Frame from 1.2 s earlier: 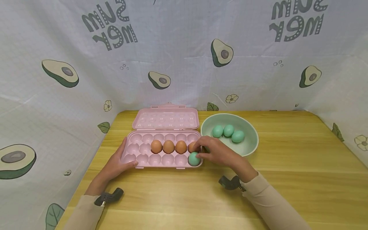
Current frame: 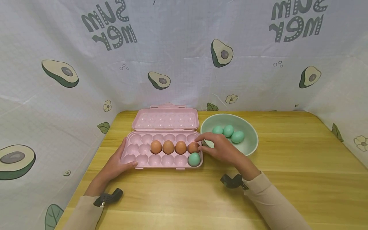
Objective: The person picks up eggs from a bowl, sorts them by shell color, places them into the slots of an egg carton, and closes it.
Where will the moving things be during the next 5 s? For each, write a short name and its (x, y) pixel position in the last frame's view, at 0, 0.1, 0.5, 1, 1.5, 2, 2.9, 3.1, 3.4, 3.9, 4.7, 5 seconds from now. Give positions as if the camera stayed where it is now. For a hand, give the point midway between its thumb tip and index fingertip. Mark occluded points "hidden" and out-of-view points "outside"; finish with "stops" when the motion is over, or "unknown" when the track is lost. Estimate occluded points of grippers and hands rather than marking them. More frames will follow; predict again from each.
green egg: (217, 130) (217, 130) (217, 130) (217, 130) (217, 130) (217, 131) (214, 135) (213, 135) (213, 137) (213, 142) stops
right hand: (204, 147) (205, 145) (209, 138) (216, 132) (220, 127) (223, 129) (222, 132) (221, 133) (221, 135) (218, 142) stops

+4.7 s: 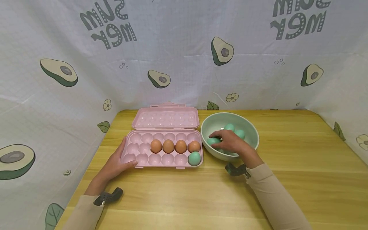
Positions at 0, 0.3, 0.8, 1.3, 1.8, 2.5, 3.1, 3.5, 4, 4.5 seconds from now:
green egg: (213, 142) (213, 142) (213, 139) (213, 134) (212, 130) (201, 132) (189, 135) (185, 140) (182, 145) (181, 150)
right hand: (218, 143) (218, 142) (217, 139) (217, 134) (216, 130) (206, 131) (194, 133) (190, 138) (187, 146) (185, 150)

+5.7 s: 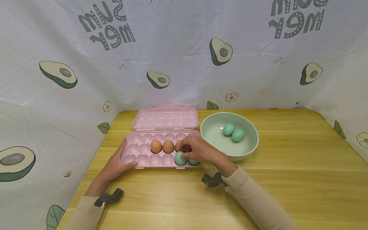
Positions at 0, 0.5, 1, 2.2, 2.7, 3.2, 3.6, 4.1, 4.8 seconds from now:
right hand: (185, 156) (186, 155) (190, 149) (217, 126) (225, 123) (231, 124) (236, 126) (239, 131) (238, 137)

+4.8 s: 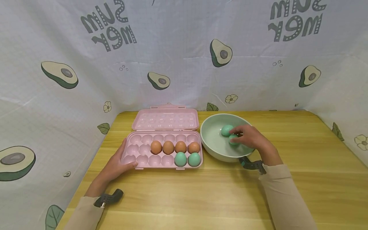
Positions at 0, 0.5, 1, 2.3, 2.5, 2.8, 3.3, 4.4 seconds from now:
green egg: (235, 140) (234, 140) (234, 140) (229, 138) (228, 138) (226, 136) (219, 134) (200, 134)
right hand: (237, 138) (237, 140) (237, 139) (232, 136) (232, 136) (230, 135) (224, 131) (205, 131)

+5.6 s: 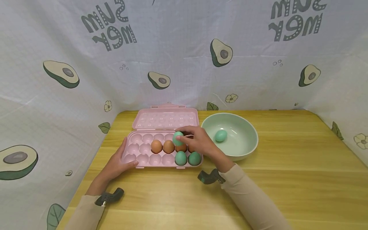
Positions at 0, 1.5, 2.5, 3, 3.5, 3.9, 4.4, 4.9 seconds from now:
green egg: (178, 138) (168, 148) (168, 154) (168, 156) stops
right hand: (182, 135) (172, 145) (171, 153) (171, 155) (172, 155) (174, 151) (183, 141) (200, 135)

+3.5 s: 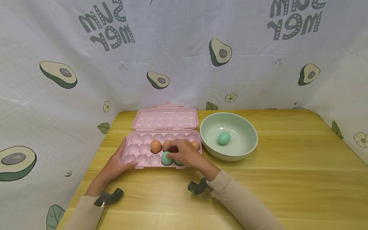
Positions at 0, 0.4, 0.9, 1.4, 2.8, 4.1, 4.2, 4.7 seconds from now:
green egg: (224, 138) (224, 138) (224, 138) (224, 138) (224, 138) (227, 148) stops
right hand: (171, 155) (173, 151) (183, 141) (199, 135) (226, 132) (227, 139) stops

